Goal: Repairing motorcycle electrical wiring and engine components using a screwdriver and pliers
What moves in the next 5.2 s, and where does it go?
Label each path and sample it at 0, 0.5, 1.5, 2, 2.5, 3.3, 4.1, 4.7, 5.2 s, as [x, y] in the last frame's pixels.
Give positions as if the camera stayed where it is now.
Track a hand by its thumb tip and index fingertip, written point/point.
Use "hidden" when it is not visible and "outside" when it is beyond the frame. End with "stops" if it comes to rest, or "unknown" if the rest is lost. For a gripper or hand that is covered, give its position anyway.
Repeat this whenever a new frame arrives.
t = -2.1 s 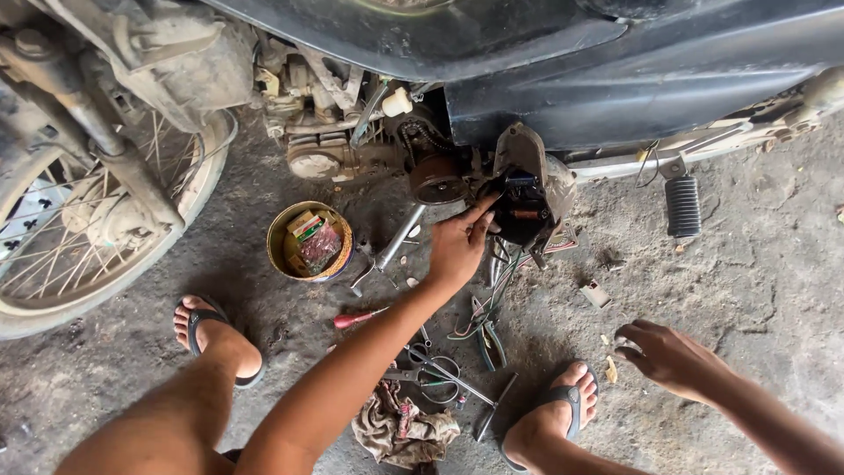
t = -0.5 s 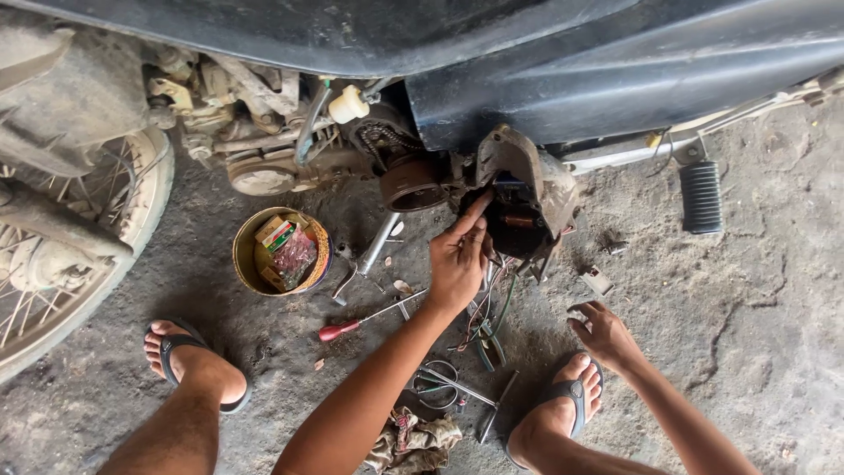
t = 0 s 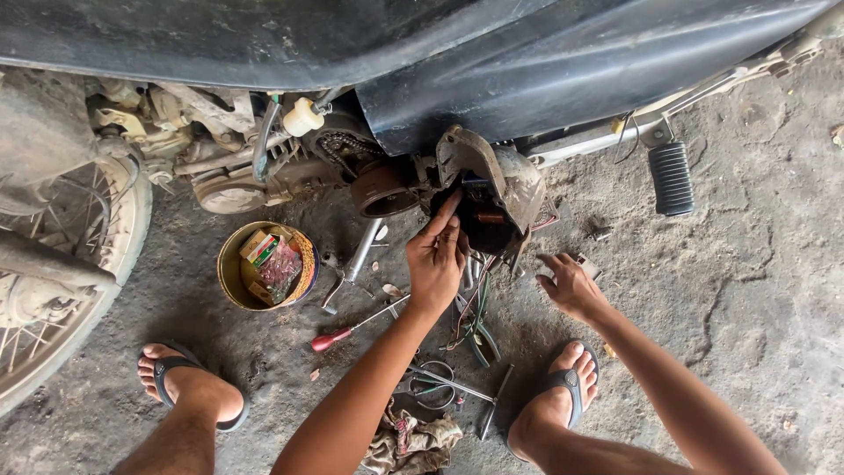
left hand: [456, 223]/[458, 197] [458, 222]/[461, 195] [459, 224]/[459, 197] [459, 224]/[461, 198] [460, 226]/[462, 200] [458, 226]/[462, 200] [458, 228]/[464, 203] [458, 228]/[464, 203] [451, 244]/[465, 228]
right hand: [540, 273]/[540, 255] [540, 244]/[540, 212] [535, 250]/[535, 218] [539, 246]/[540, 244] [541, 247]/[541, 244] [539, 250]/[542, 234] [541, 253]/[544, 234] [541, 253]/[543, 236] [543, 248]/[549, 227]

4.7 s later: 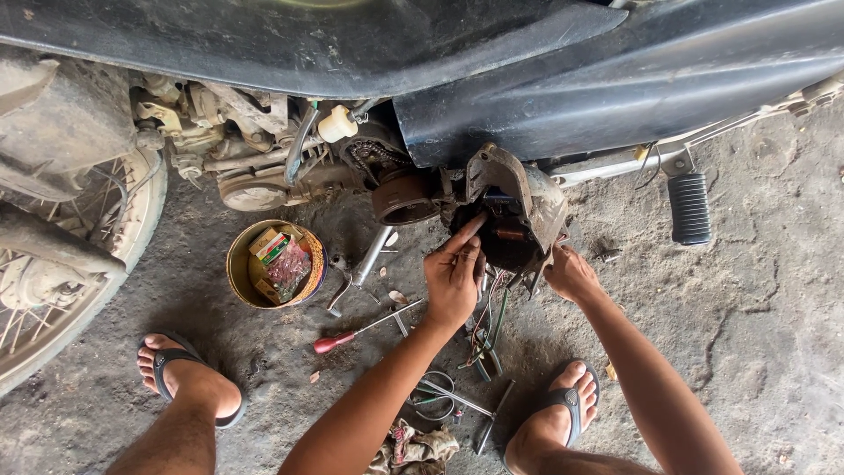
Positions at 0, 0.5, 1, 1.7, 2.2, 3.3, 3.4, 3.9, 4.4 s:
metal engine side cover with stator coils: [514, 214] [514, 214] [514, 214] [516, 192] [523, 203] [526, 177] [524, 182] [523, 192] [525, 196]
red and black multimeter test leads: [485, 310] [496, 309] [491, 324] [493, 384] [491, 465] [464, 437] [464, 437] hidden hidden
left hand: [475, 243]/[483, 219] [467, 259]/[481, 244] [423, 308]/[397, 295] [551, 298]/[521, 295] outside [464, 396]/[464, 320] [501, 368]/[496, 295] [552, 363]/[522, 290] [534, 339]/[525, 279]
right hand: [549, 270]/[551, 253] [552, 266]/[559, 244] [608, 225]/[597, 210] [547, 185]/[566, 194] [560, 169]/[533, 198] [573, 146]/[546, 159] [568, 153]/[543, 165] [560, 162]/[536, 174] [555, 171]/[531, 176]

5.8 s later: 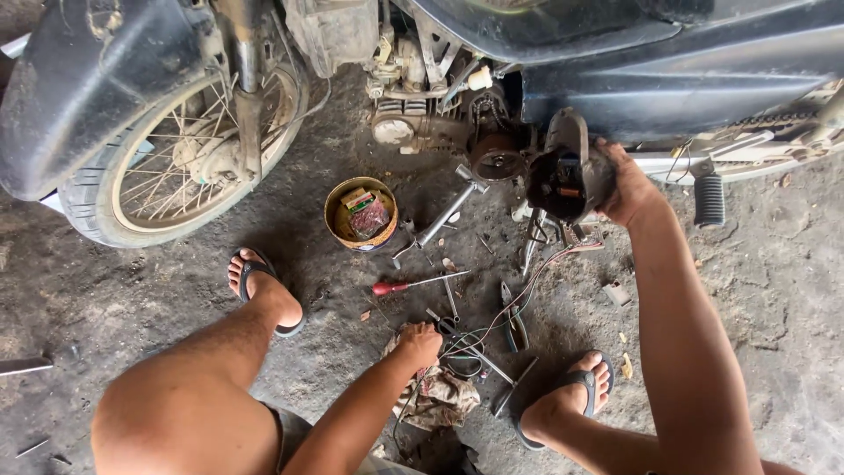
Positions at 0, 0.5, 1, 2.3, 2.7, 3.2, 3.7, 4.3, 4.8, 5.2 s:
metal engine side cover with stator coils: [567, 170] [555, 168] [522, 164] [524, 152] [528, 150] [526, 140] [523, 140] [520, 138] [529, 144] [537, 143]
red and black multimeter test leads: [501, 317] [546, 275] stops
left hand: [430, 350]/[428, 345] [507, 125]/[499, 137] [515, 129]/[500, 132] [480, 117]/[473, 105] [504, 120]/[480, 100] [505, 114]/[488, 101] [504, 109]/[484, 100] [509, 98]/[483, 102] [545, 122]/[533, 106] [550, 127]/[537, 109]
right hand: [605, 141]/[591, 154] [574, 142]/[580, 169] [537, 153]/[570, 194] [540, 160]/[567, 178] [541, 155]/[567, 178] [539, 147]/[565, 171] [534, 150]/[561, 171] [533, 147]/[560, 167] [512, 155]/[545, 182] [518, 145]/[549, 171]

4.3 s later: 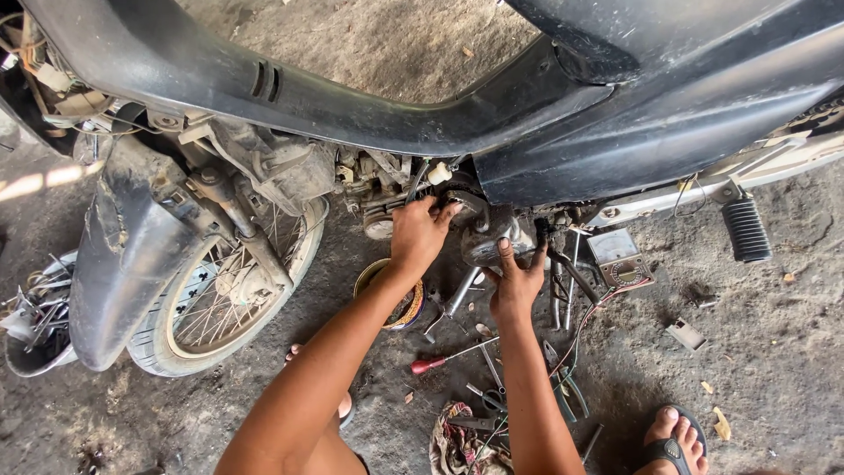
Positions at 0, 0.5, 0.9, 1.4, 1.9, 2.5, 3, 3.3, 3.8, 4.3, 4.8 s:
metal engine side cover with stator coils: [488, 231] [506, 226] [512, 226] [505, 225] [507, 225] [513, 224] [509, 220] [504, 218] [490, 226] [485, 224] [496, 223]
left hand: [460, 207]/[442, 211] [499, 222]/[491, 203] [508, 223]/[498, 202] [471, 214]/[480, 192] [489, 209]/[488, 204] [497, 204]/[496, 203] [497, 223]/[507, 203] [506, 234]/[523, 213] [463, 228]/[441, 228] [459, 229]/[469, 235] [470, 235]/[484, 237]
right hand: [504, 237]/[546, 240] [499, 232]/[546, 245] [498, 226]/[545, 237] [494, 234]/[544, 241] [483, 232]/[539, 241] [496, 235]/[544, 240] [508, 239]/[550, 241] [508, 237]/[533, 236] [491, 225]/[535, 236] [489, 226]/[529, 234] [506, 229]/[544, 239]

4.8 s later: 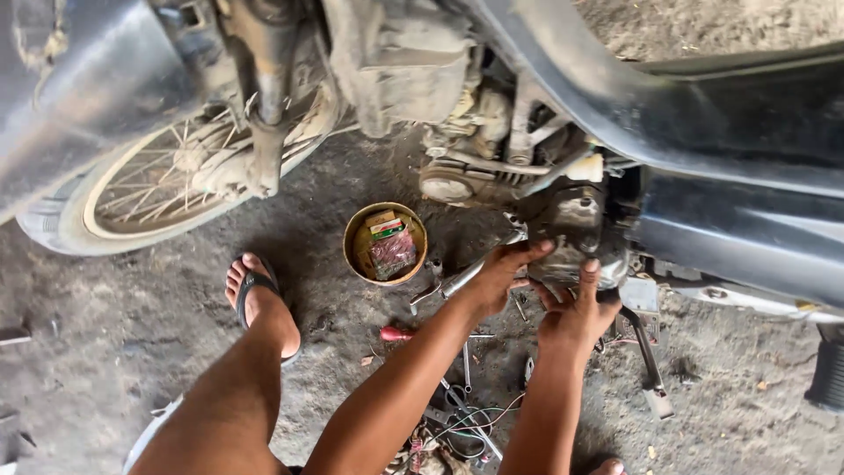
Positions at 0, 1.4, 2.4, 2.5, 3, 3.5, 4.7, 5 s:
long cover bolt: [520, 307] [520, 307] [520, 307] [520, 307] [520, 313] [514, 293] [485, 235] [508, 229]
left hand: [551, 246]/[546, 245] [542, 246]/[536, 250] [393, 452]/[417, 428] [403, 446]/[384, 444] [412, 426]/[424, 415] [468, 306]/[475, 299] [479, 235]/[476, 228] [501, 235]/[497, 225]
right hand: [596, 258]/[615, 278] [593, 266]/[611, 280] [520, 324]/[532, 308] [526, 317]/[539, 304] [506, 330]/[523, 321] [527, 300]/[531, 297] [516, 288]/[524, 271] [518, 286]/[524, 270]

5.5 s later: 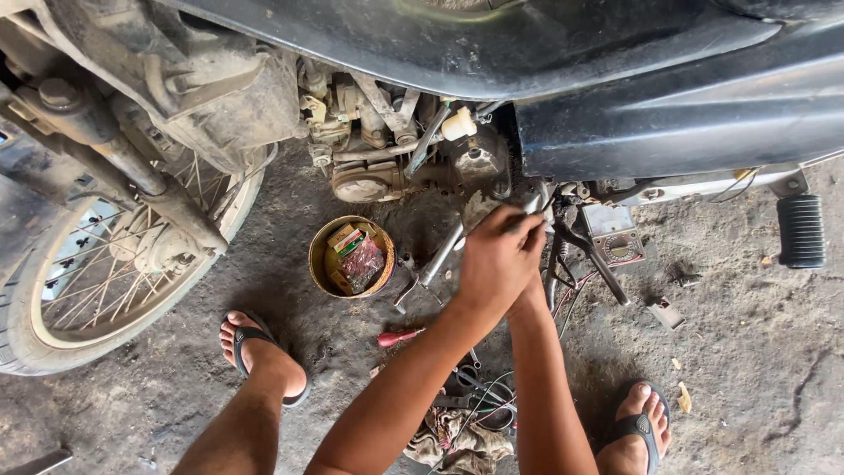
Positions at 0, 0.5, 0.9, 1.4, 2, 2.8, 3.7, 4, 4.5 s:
red-handled screwdriver: [415, 334] [415, 334] [415, 334] [415, 334] [415, 334] [415, 334] [415, 334] [415, 334] [445, 327]
left hand: [543, 224]/[541, 222] [557, 212]/[553, 206] [582, 203]/[571, 202] [565, 191]/[563, 189] [502, 274]/[494, 262] [463, 288]/[459, 283] [460, 209]/[452, 207] [472, 197]/[460, 194] [435, 202]/[457, 221]
right hand: [481, 254]/[479, 246] [482, 267]/[478, 259] [500, 330]/[496, 321] [459, 302]/[458, 293] [444, 309]/[447, 299] [504, 288]/[503, 286] [512, 288]/[511, 287] [512, 290]/[512, 289] [460, 319]/[463, 314]

